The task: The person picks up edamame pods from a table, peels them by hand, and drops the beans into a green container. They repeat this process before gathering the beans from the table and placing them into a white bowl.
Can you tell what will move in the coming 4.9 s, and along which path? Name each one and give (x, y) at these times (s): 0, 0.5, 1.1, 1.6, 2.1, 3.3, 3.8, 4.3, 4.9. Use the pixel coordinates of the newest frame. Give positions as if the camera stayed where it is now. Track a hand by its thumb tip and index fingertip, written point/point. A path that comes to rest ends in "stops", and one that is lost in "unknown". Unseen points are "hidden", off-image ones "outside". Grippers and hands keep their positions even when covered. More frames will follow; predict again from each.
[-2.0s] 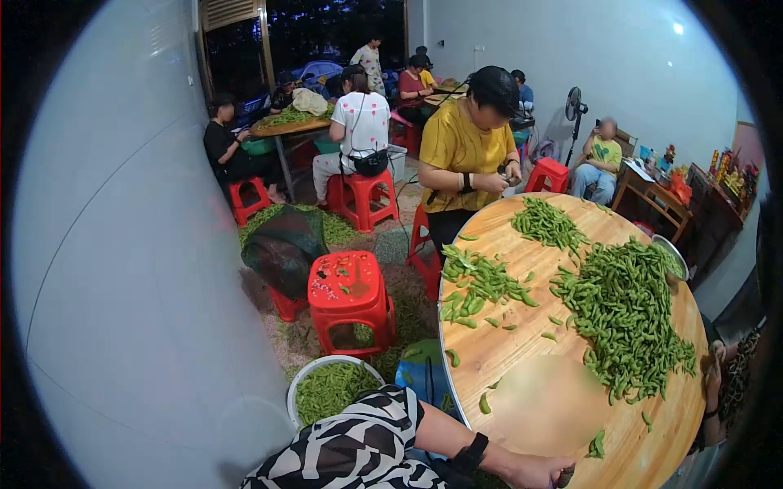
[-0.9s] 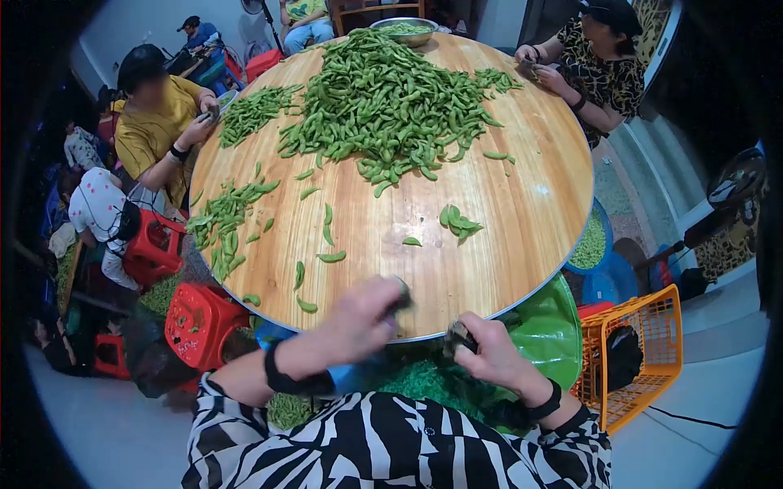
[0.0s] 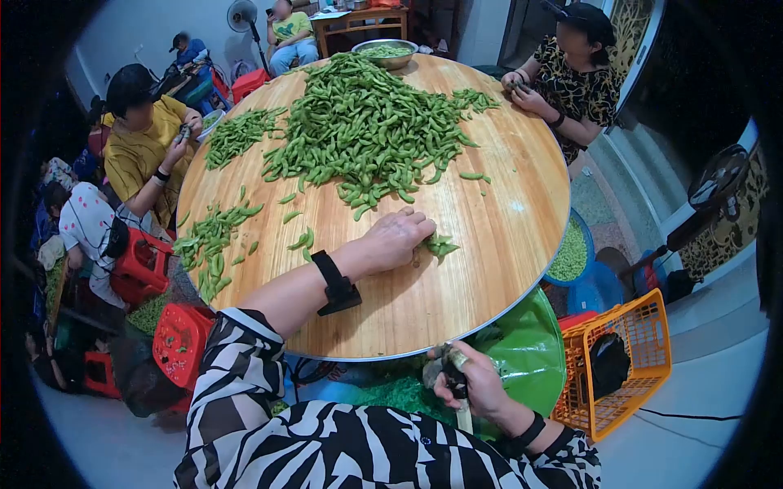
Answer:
small knife with a cream handle: (461, 401) (464, 371) (456, 373) (456, 360) (450, 358) (457, 369) (464, 372) (464, 389) (457, 390)
green edamame pod: (429, 240) (424, 277) (430, 301) (439, 325) hidden (321, 260) stops
green edamame pod: hidden (427, 233) (427, 233) (427, 233) (427, 233) (440, 299) (441, 311) (441, 321) (432, 316)
left hand: (411, 243)/(425, 236) (422, 284)/(422, 274) (422, 310)/(418, 288) (432, 320)/(431, 301) (377, 274)/(387, 266) (433, 304)/(437, 299) (431, 309)/(438, 306) (431, 330)/(434, 315) (422, 326)/(430, 314)
right hand: (455, 352)/(434, 352) (461, 311)/(440, 300) (445, 321)/(429, 297) (450, 341)/(442, 313) (438, 369)/(442, 358) (452, 319)/(438, 294) (453, 324)/(437, 303) (459, 329)/(436, 310) (452, 330)/(432, 310)

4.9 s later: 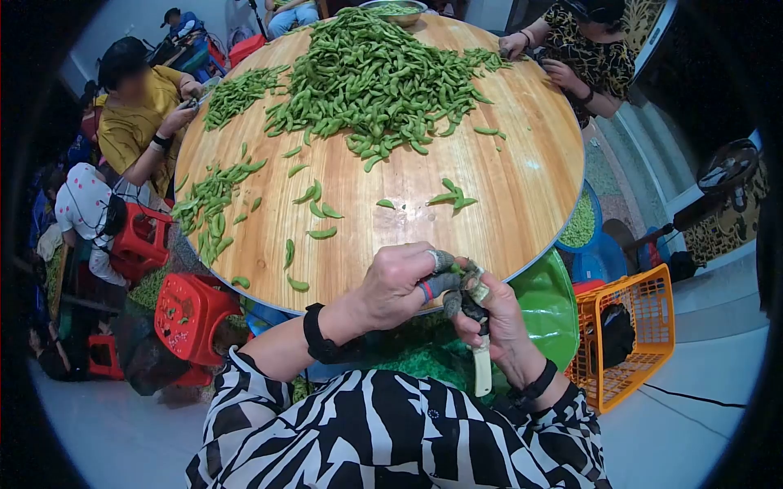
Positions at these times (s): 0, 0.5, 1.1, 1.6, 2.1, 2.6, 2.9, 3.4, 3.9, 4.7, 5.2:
small knife with a cream handle: (481, 351) (490, 336) (468, 308) (487, 347) (485, 333) (484, 340) (487, 346) (481, 348) (489, 279) (467, 311) (499, 327)
green edamame pod: (456, 268) (448, 269) (431, 271) (387, 247) (349, 225) stops
green edamame pod: (440, 199) (440, 199) (440, 199) (449, 196) (477, 250) (472, 257) (470, 265) (463, 256) (467, 271) (370, 248) (319, 236)
left hand: (445, 280)/(453, 266) (443, 275)/(453, 263) (411, 275)/(420, 260) (438, 200)/(439, 192) (454, 258)/(456, 261) (448, 264)/(445, 263) (450, 264)/(458, 271) (448, 272)/(454, 260) (450, 290)/(453, 278) (393, 228)/(395, 213) (457, 209)/(450, 200)
right hand: (476, 284)/(454, 263) (478, 284)/(468, 265) (457, 319)/(454, 307) (487, 288)/(464, 286) (495, 263)/(471, 243) (486, 273)/(464, 253) (486, 276)/(460, 260) (478, 272)/(456, 254) (474, 280)/(485, 254) (456, 322)/(457, 309) (505, 268)/(485, 255)

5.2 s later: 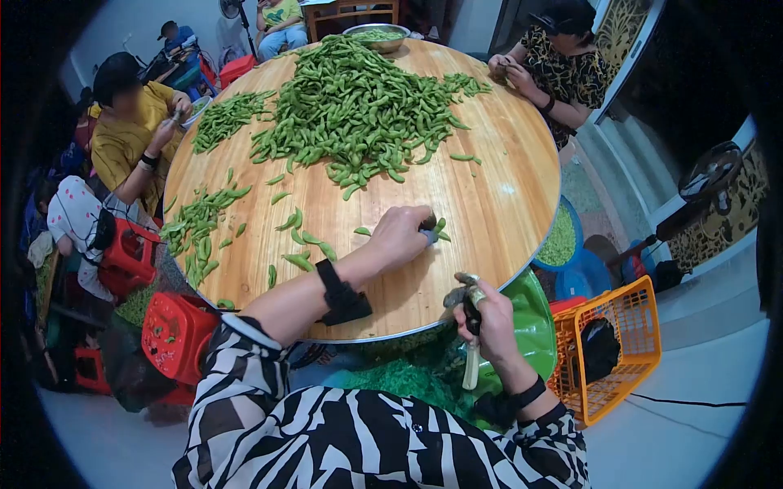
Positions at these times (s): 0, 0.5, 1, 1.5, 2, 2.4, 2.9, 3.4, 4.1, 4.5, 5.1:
small knife with a cream handle: (472, 347) (456, 353) (458, 364) (456, 367) (455, 354) (452, 306) (446, 313) (432, 344) (462, 351) (450, 349) (450, 348)
green edamame pod: (439, 225) (440, 276) (436, 291) (431, 288) (430, 292) (429, 304) (418, 322) (374, 294) (323, 258) stops
green edamame pod: (444, 235) (444, 235) (444, 235) (444, 235) (444, 235) (444, 235) (444, 235) (444, 235) (431, 238) (433, 281) (378, 254)
left hand: (430, 235)/(424, 226) (430, 284)/(434, 280) (424, 288)/(432, 287) (421, 301)/(423, 282) (416, 291)/(420, 296) (415, 318)/(421, 314) (414, 311)/(415, 296) (349, 266)/(354, 257) (429, 247)/(433, 237) (430, 284)/(434, 264) (416, 215)/(420, 208)
right hand: (476, 291)/(457, 279) (457, 292)/(438, 270) (454, 301)/(431, 283) (452, 295)/(427, 280) (441, 302)/(430, 290) (439, 313)/(447, 300) (426, 320)/(431, 313) (419, 354)/(418, 344) (467, 300)/(449, 284) (454, 290)/(435, 276) (445, 294)/(430, 284)

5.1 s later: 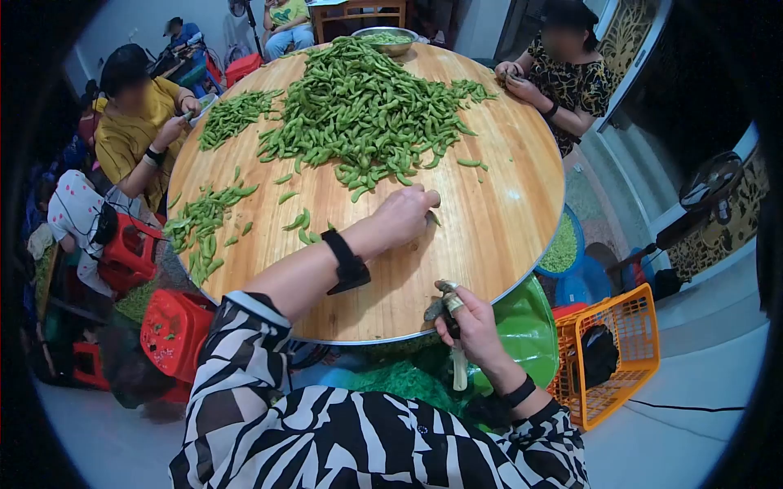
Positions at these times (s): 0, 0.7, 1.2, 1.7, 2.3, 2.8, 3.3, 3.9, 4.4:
small knife with a cream handle: (456, 351) (465, 347) (465, 347) (454, 353) (454, 338) (465, 332) (461, 337) (485, 346) (484, 326)
green edamame pod: (389, 256) (337, 229) stops
green edamame pod: (433, 216) (438, 243) (443, 265) (440, 282) (443, 301) (443, 323) (382, 259) (358, 260) (349, 255)
left hand: (424, 219)/(428, 212) (429, 244)/(434, 240) (437, 269)/(439, 256) (434, 288)/(432, 276) (431, 286)/(433, 280) (432, 321)/(440, 309) (374, 261)/(378, 254) (354, 257)/(363, 243) (422, 325)/(429, 309)
right hand: (453, 297)/(437, 287) (467, 291)/(450, 281) (470, 288)/(452, 275) (455, 297)/(435, 285) (451, 318)/(444, 292) (454, 329)/(452, 320) (448, 343)/(442, 329) (463, 316)/(455, 306) (483, 276)/(472, 273)

